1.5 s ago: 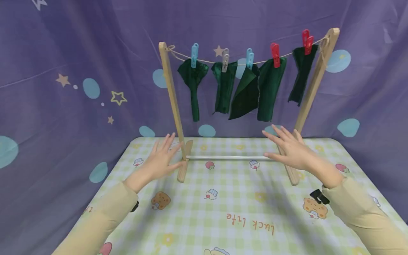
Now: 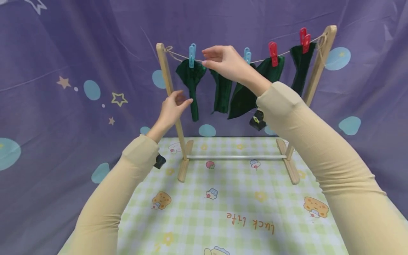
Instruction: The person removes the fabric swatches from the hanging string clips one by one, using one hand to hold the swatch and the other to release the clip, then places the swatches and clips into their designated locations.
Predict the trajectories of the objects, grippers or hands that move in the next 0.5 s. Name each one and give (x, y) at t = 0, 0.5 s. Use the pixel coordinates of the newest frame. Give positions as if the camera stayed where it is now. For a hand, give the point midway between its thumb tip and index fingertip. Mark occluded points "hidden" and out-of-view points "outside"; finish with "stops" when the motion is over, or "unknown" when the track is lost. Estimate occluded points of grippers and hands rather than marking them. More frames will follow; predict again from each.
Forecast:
right hand: (198, 58) (192, 49)

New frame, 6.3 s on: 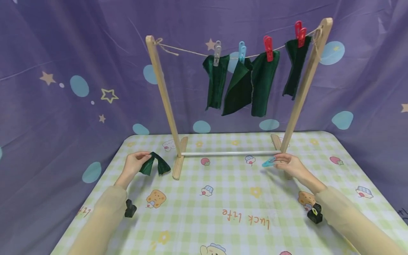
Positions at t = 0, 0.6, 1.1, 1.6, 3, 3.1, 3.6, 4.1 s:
dark green fabric swatch: (157, 161) (154, 171) (149, 183) (146, 187) stops
left hand: (146, 154) (144, 171) (138, 185) (133, 192) (133, 183) (135, 179) (156, 156) (178, 130)
right hand: (269, 160) (270, 164) (270, 166) (269, 167) (271, 160) (270, 157) (260, 131) (246, 102)

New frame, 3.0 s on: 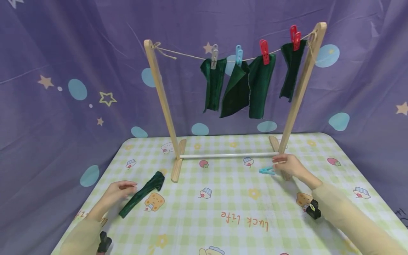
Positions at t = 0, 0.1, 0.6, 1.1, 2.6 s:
left hand: (132, 185) (134, 182) (154, 159) (176, 132) (201, 97)
right hand: (269, 161) (268, 158) (257, 132) (243, 104) (214, 49)

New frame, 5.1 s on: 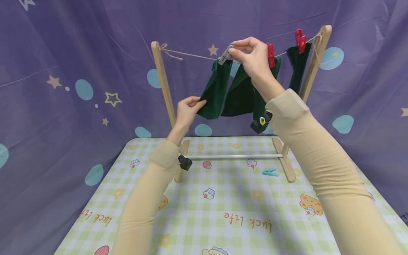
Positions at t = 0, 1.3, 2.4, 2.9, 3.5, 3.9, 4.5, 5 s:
dark green fabric swatch: (215, 91) (200, 135) (189, 161) (186, 169) (178, 172) (175, 171) (170, 179) (168, 190)
gray clothespin: (226, 55) (238, 85) (251, 135) (254, 152) (263, 167) (267, 174) (270, 179) (270, 180)
left hand: (201, 100) (193, 122) (181, 148) (176, 162) (165, 168) (162, 166) (155, 179) (149, 196)
right hand: (227, 48) (239, 79) (250, 132) (253, 146) (264, 165) (268, 171) (271, 177) (272, 179)

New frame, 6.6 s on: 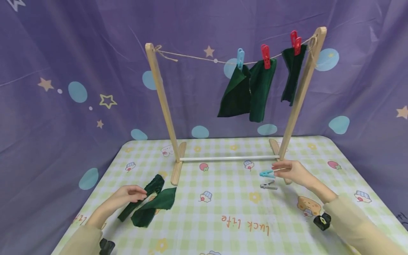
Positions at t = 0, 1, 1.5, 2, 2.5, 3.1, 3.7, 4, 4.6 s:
dark green fabric swatch: (237, 94) (237, 94) (237, 94) (237, 94) (237, 94) (237, 96) (234, 95) (233, 98) (217, 127)
light blue clothespin: (240, 59) (240, 59) (240, 59) (240, 59) (240, 59) (240, 59) (242, 60) (243, 59) (253, 53)
left hand: (140, 194) (180, 162) (198, 130) (213, 106) (219, 102) (220, 102) (218, 104) (216, 105) (210, 115)
right hand: (269, 169) (266, 136) (260, 105) (250, 64) (242, 52) (235, 52) (240, 55) (243, 51) (256, 46)

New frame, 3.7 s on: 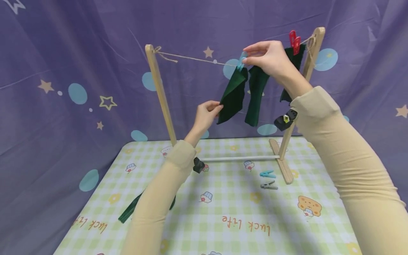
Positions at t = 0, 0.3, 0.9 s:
dark green fabric swatch: (233, 96) (232, 99) (217, 127)
light blue clothespin: (242, 61) (243, 59) (252, 54)
left hand: (218, 105) (216, 105) (210, 116)
right hand: (239, 56) (242, 52) (255, 47)

